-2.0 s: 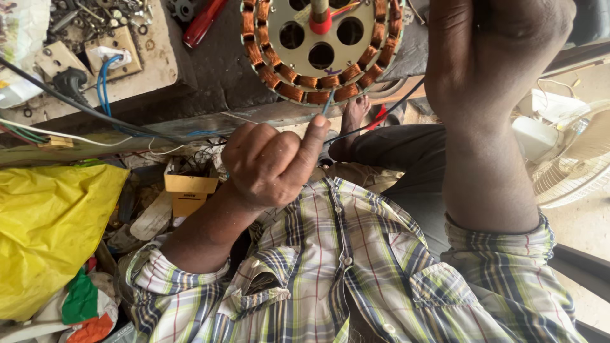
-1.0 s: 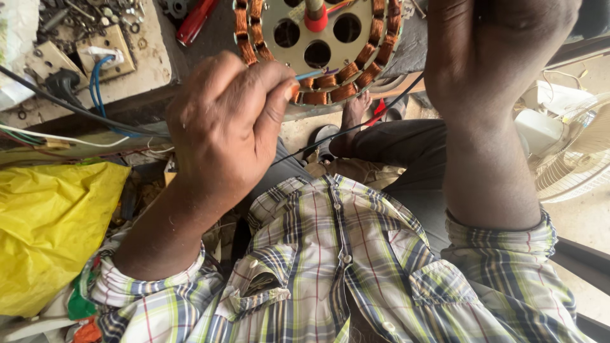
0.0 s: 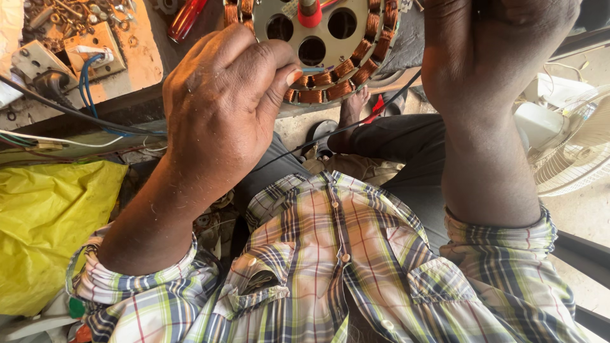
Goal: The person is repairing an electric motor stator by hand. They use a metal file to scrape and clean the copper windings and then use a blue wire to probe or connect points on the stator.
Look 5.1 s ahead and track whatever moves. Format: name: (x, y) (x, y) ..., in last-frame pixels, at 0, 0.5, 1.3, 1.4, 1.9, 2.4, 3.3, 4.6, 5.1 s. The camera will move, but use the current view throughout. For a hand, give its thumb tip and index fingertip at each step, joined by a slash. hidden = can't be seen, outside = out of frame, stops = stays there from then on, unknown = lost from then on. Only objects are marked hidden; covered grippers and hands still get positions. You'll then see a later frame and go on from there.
blue probe wire: (311, 71) (309, 88) (319, 107) (317, 107) (318, 102) (319, 98) (317, 104) (319, 101) (319, 98)
left hand: (294, 71)/(286, 68) (307, 105)/(290, 87) (318, 131)/(315, 118) (316, 132)/(313, 118) (311, 127)/(314, 113) (310, 125)/(318, 113) (321, 126)/(315, 116) (321, 124)/(318, 114) (310, 130)/(315, 113)
right hand: outside/(441, 5) outside/(435, 9) outside/(439, 10) outside/(439, 13) outside/(440, 12) outside/(435, 8) outside outside/(443, 3) outside/(439, 0)

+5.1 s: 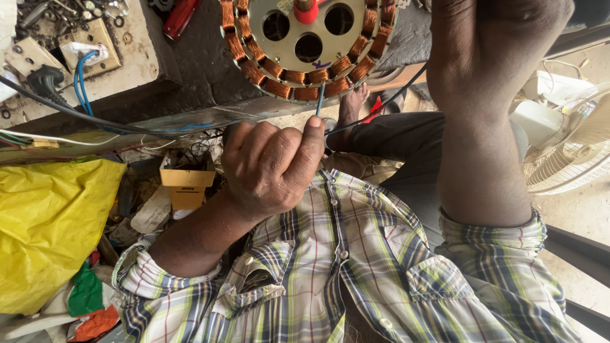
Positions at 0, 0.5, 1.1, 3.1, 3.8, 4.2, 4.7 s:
blue probe wire: (320, 100) (316, 96) (288, 156) (247, 164) (251, 161) stops
left hand: (311, 131)/(315, 115) (303, 127)/(311, 110) (279, 184)/(270, 167) (272, 174)/(262, 172) (273, 171)/(265, 168) stops
right hand: outside/(440, 2) outside/(447, 16) (457, 138)/(466, 118) outside (413, 105)/(435, 94) (407, 96)/(433, 83) (405, 96)/(432, 86)

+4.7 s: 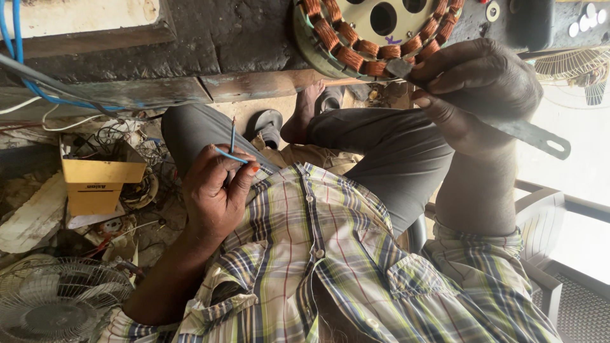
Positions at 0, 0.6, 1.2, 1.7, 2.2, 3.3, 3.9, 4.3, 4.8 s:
blue probe wire: (232, 152) (235, 152) (238, 150) (241, 149) (242, 150) (245, 150) stops
flat metal scraping blade: (499, 121) (496, 126) (478, 128) (476, 121) (479, 110) (470, 109) (480, 103) (478, 107) (464, 105)
left hand: (257, 164)/(248, 161) (259, 165)/(251, 159) (261, 164)/(252, 161) (265, 164)/(255, 162) (265, 165)/(256, 162) (267, 165)/(256, 163) stops
right hand: (415, 95)/(441, 88) (405, 90)/(433, 89) (400, 79)/(418, 82) (420, 69)/(421, 75) (419, 57)/(420, 74) (414, 57)/(414, 69) (416, 54)/(415, 66) (414, 59)/(415, 71) (401, 67)/(405, 70)

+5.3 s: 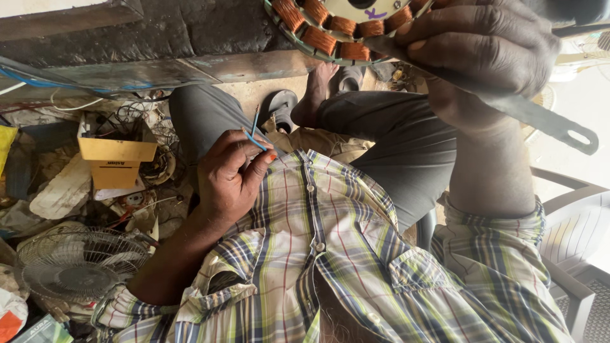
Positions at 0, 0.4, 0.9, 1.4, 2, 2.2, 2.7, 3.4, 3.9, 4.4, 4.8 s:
blue probe wire: (253, 136) (252, 136) (254, 137) (257, 135) (279, 160) (282, 151) (264, 150) (253, 176) (256, 163) (259, 161) (260, 160)
flat metal scraping blade: (491, 97) (491, 98) (492, 100) (487, 102) (510, 140) (488, 141) (485, 75) (517, 52) (532, 73) (531, 81) (509, 106)
left hand: (275, 154)/(264, 149) (275, 154)/(263, 151) (276, 155)/(266, 150) (276, 152)/(266, 147) (289, 169)/(277, 158) (288, 176)/(280, 164) (274, 178)/(269, 168) (270, 194)/(259, 187) (272, 185)/(264, 175) (273, 185)/(265, 174) (274, 182)/(267, 170)
right hand: (413, 48)/(419, 49) (406, 55)/(415, 53) (417, 45)/(416, 52) (414, 74)/(414, 56) (346, 35)/(347, 38) (344, 26)/(344, 26) (387, 46)/(383, 42) (396, 41)/(410, 35) (411, 43)/(429, 40) (427, 46)/(442, 50) (399, 67)/(437, 70)

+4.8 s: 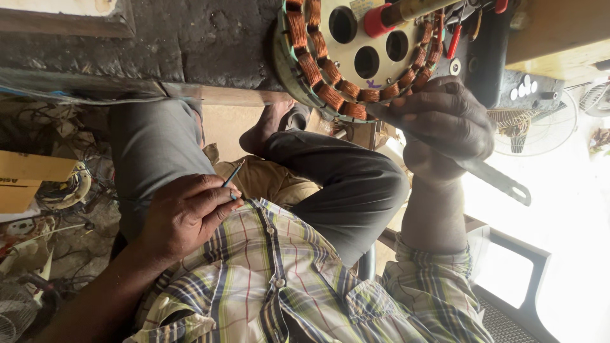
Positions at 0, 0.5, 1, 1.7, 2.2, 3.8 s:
flat metal scraping blade: (457, 157) (467, 152) (488, 149) (473, 168) (481, 135) (475, 142)
left hand: (240, 205)/(235, 193) (241, 206)/(235, 195) (240, 208)/(232, 196) (248, 198)/(241, 187) stops
right hand: (378, 116)/(409, 123) (390, 106)/(409, 112) (417, 117)/(436, 115) (441, 126)/(455, 111) (444, 106)/(447, 104) (438, 109)/(428, 102)

